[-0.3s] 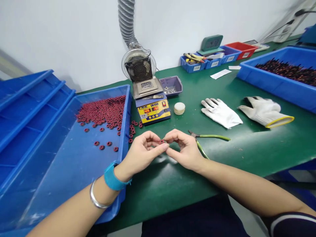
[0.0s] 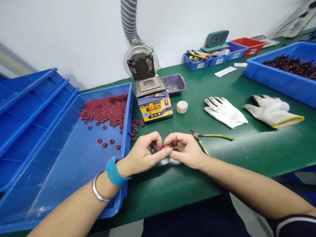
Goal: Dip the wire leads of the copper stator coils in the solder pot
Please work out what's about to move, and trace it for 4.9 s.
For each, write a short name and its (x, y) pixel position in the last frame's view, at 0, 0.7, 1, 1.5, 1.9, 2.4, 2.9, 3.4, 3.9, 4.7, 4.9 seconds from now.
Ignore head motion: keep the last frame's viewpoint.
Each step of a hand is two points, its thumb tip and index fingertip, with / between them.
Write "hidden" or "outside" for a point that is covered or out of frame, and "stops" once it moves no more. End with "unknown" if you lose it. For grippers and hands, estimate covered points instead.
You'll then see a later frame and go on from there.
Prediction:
small red copper-wound ring coil: (162, 147) (166, 148) (169, 138) (148, 70) (146, 77) (145, 78) (139, 72) (144, 75) (146, 79) (157, 133) (122, 120)
left hand: (170, 149)/(159, 150) (145, 128)/(146, 135) (165, 151)/(164, 141) (165, 155)/(161, 149) (164, 158)/(160, 154) (164, 159)/(160, 154) (165, 161)/(161, 154) (164, 160)/(161, 154) (164, 161)/(160, 154) (158, 136)/(154, 134) (125, 122)/(120, 121)
right hand: (164, 156)/(166, 146) (166, 152)/(168, 146) (170, 140)/(171, 138) (149, 69)/(149, 69) (146, 78)/(145, 76) (146, 78)/(145, 77) (136, 72)/(137, 71) (144, 76)/(142, 76) (145, 79)/(143, 78) (156, 141)/(156, 139) (163, 138)/(162, 135)

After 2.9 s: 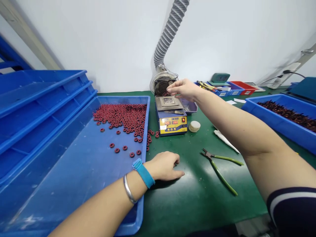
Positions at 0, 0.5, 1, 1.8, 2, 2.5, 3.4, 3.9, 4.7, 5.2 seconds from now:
small red copper-wound ring coil: (168, 91) (168, 94) (167, 96) (181, 145) (145, 128) (126, 132) (126, 137) stops
small red copper-wound ring coil: (147, 149) (147, 149) (147, 149) (147, 149) (147, 149) (147, 149) (182, 149) (187, 156) (179, 92) (171, 95)
left hand: (183, 176)/(178, 168) (182, 175)/(178, 168) (182, 175)/(177, 168) (189, 148)/(181, 146) (151, 130)/(146, 129) (130, 130)/(127, 130) (187, 151)/(177, 141) (189, 150)/(175, 160) (185, 157)/(174, 159) (182, 161)/(174, 160)
right hand: (167, 91)/(168, 90) (168, 94)/(167, 94) (168, 97)/(166, 95) (186, 153)/(187, 151) (189, 151)/(190, 149) (188, 154)/(187, 153) (182, 156)/(179, 149) (188, 167)/(186, 157) (179, 93)/(178, 91) (173, 94)/(170, 95)

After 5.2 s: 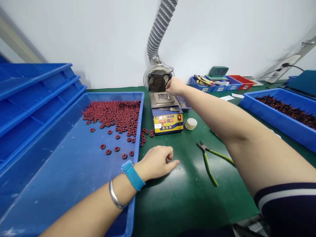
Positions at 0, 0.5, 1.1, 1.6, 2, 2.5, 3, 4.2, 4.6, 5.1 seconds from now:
small red copper-wound ring coil: (166, 90) (167, 90) (164, 87) (170, 90) (171, 89) (185, 142) (184, 151) (122, 139) hidden hidden
small red copper-wound ring coil: (142, 144) (142, 144) (142, 144) (142, 144) (142, 144) (142, 144) (142, 144) (142, 144) (150, 146) (151, 148)
left hand: (177, 163)/(168, 161) (178, 163)/(169, 162) (177, 164)/(169, 162) (177, 164)/(169, 162) (177, 162)/(170, 160) (183, 153)/(174, 144) (188, 156)/(176, 148) (122, 144)/(121, 142) (132, 131)/(130, 130) (142, 134)/(137, 131)
right hand: (168, 90)/(165, 90) (168, 91)/(166, 90) (165, 89)/(163, 87) (171, 92)/(168, 90) (171, 91)/(170, 89) (185, 144)/(184, 140) (183, 157)/(182, 150) (182, 161)/(182, 159) (150, 154)/(148, 147) (149, 152)/(149, 149)

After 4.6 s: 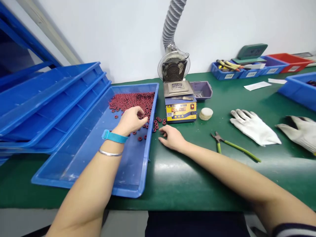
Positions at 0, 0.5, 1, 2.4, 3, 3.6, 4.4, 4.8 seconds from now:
small red copper-wound ring coil: (162, 132) (162, 133) (188, 133) (199, 128) (190, 84) (182, 78) (184, 73) (181, 79)
left hand: (146, 117)/(144, 116) (154, 119)/(150, 117) (181, 140)/(182, 130) (182, 135)/(177, 133) (187, 149)/(180, 143) (185, 153)/(179, 146) stops
right hand: (161, 139)/(159, 133) (161, 137)/(161, 134) (184, 139)/(181, 132) (193, 131)/(189, 129) (187, 84)/(191, 84) (184, 80)/(184, 78) (184, 74)/(186, 74) (182, 80)/(183, 77)

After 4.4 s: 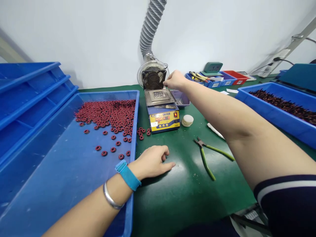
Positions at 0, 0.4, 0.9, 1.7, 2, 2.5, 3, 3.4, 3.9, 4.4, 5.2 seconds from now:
small red copper-wound ring coil: (165, 84) (163, 88) (164, 84) (137, 138) (124, 146) (120, 144) stops
small red copper-wound ring coil: (141, 138) (141, 138) (141, 138) (141, 138) (141, 138) (143, 138) (168, 144) (173, 149) (175, 149) (177, 109) (159, 88)
left hand: (174, 166)/(167, 159) (174, 167)/(167, 161) (174, 167)/(168, 160) (141, 137)/(138, 134) (119, 150)/(121, 150) (121, 141)/(123, 137) (171, 151)/(166, 147) (175, 144)/(167, 152) (176, 146)/(170, 149) (173, 150)/(167, 152) (171, 165)/(166, 162)
right hand: (165, 84)/(167, 84) (163, 89)/(164, 86) (162, 84)/(164, 87) (157, 150)/(156, 142) (146, 147)/(145, 141) (143, 141)/(143, 140) (167, 149)/(168, 144) (174, 151)/(171, 147) (175, 155)/(172, 151) (173, 110)/(176, 110) (160, 88)/(160, 84)

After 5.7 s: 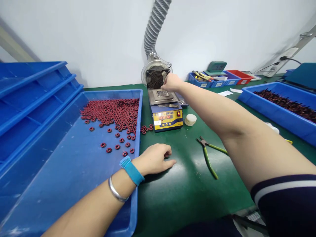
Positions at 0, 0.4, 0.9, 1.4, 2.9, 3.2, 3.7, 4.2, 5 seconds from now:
small red copper-wound ring coil: (162, 87) (165, 88) (176, 139) (157, 131) (175, 134) (180, 90) (169, 90) (171, 86) (174, 138)
left hand: (175, 162)/(169, 160) (177, 151)/(172, 148) (182, 141)/(171, 138) (160, 129)/(152, 125) (174, 139)/(165, 138) (176, 156)/(169, 147) (175, 158)/(169, 150) (175, 157)/(169, 150) (179, 141)/(170, 139)
right hand: (163, 88)/(163, 84) (160, 87)/(165, 89) (173, 142)/(174, 138) (170, 148)/(170, 148) (170, 139)/(169, 136) (176, 95)/(177, 92) (169, 91)/(170, 91) (169, 87)/(172, 89) (170, 141)/(170, 139)

